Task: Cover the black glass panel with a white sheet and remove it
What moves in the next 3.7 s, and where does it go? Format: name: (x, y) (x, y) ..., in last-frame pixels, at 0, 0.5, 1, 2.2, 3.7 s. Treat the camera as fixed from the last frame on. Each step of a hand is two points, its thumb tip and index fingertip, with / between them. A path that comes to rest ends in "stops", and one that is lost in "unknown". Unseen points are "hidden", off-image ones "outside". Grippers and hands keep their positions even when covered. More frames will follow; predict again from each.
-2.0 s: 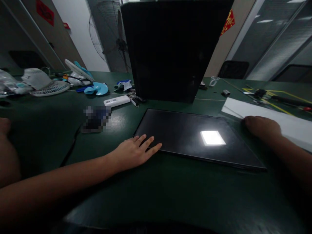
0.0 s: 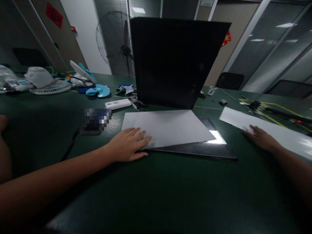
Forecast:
matte greyish-white sheet: (166, 128) (179, 134) stops
glossy white sheet: (271, 131) (271, 132) (272, 132) (273, 133) (275, 136)
left hand: (146, 154)/(150, 139) (143, 157)/(154, 143) stops

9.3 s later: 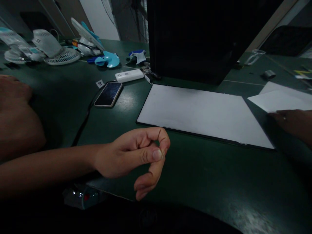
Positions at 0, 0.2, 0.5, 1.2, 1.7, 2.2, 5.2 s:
glossy white sheet: (290, 101) (303, 103) outside outside outside (249, 116) (188, 110)
thin translucent white sheet: hidden hidden hidden hidden hidden (296, 110) (281, 119)
left hand: (169, 152)/(161, 157) (168, 164)/(167, 161) (155, 150)/(152, 158) (138, 109)/(145, 108) (136, 105)/(130, 105) (136, 102)/(132, 104) (141, 104)/(140, 107)
right hand: (270, 115)/(274, 115) (273, 112)/(277, 113) (273, 112)/(275, 114) (271, 110)/(279, 108) (294, 103)/(297, 98) (212, 117)/(211, 100) (232, 107)/(229, 103)

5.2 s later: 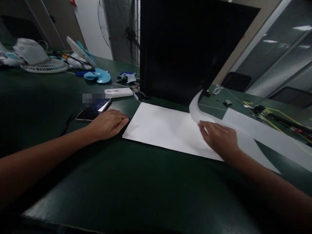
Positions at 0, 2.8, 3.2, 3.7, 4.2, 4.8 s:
thin translucent white sheet: (234, 138) (180, 132) (180, 132) hidden hidden hidden
thin translucent white sheet: (271, 136) (265, 142) (229, 138) (192, 135) (192, 134) (189, 133)
left hand: (128, 121)/(127, 124) (131, 142)/(137, 121) (130, 142)/(138, 122) (130, 143)/(138, 117) (132, 141)/(143, 140) (129, 136)/(140, 133)
right hand: (202, 128)/(201, 124) (236, 126)/(238, 121) (203, 128)/(200, 123) (179, 149)/(168, 140) (181, 154)/(168, 147) (183, 155)/(173, 150)

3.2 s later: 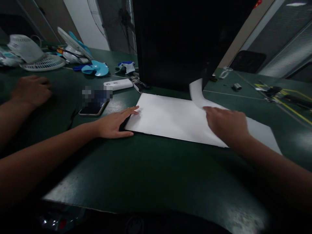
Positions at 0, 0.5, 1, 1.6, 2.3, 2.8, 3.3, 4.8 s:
thin translucent white sheet: (236, 124) (196, 122) (194, 120) (191, 119) (190, 119) (189, 119) (189, 119) (185, 119)
left hand: (133, 133)/(139, 113) (132, 133)/(139, 108) (134, 131)/(144, 130) (130, 127)/(142, 123) (132, 128)/(141, 126) (134, 132)/(140, 127) (135, 134)/(139, 129) (137, 132)/(143, 113)
right hand: (208, 114)/(205, 110) (182, 138)/(171, 129) (184, 142)/(170, 136) (186, 143)/(176, 139) (184, 143)/(176, 139) (183, 144)/(176, 139) (182, 144)/(175, 139) (217, 106)/(227, 110)

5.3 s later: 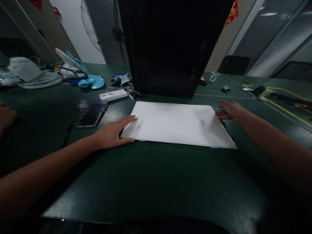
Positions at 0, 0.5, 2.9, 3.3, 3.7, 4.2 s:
black glass panel: hidden (180, 143) (256, 143) (260, 138) (248, 126) (225, 137)
thin translucent white sheet: (176, 124) (179, 122) (257, 129) (277, 124) (284, 122) (272, 116)
left hand: (132, 140)/(136, 118) (134, 140)/(136, 118) (199, 122)/(201, 123) (221, 119)/(225, 116) (222, 127)/(225, 123) (162, 140)/(179, 135)
right hand: (216, 101)/(217, 109) (217, 103)/(217, 105) (276, 130)/(262, 122) (232, 132)/(224, 120) (235, 123)/(231, 119) (241, 120)/(235, 118)

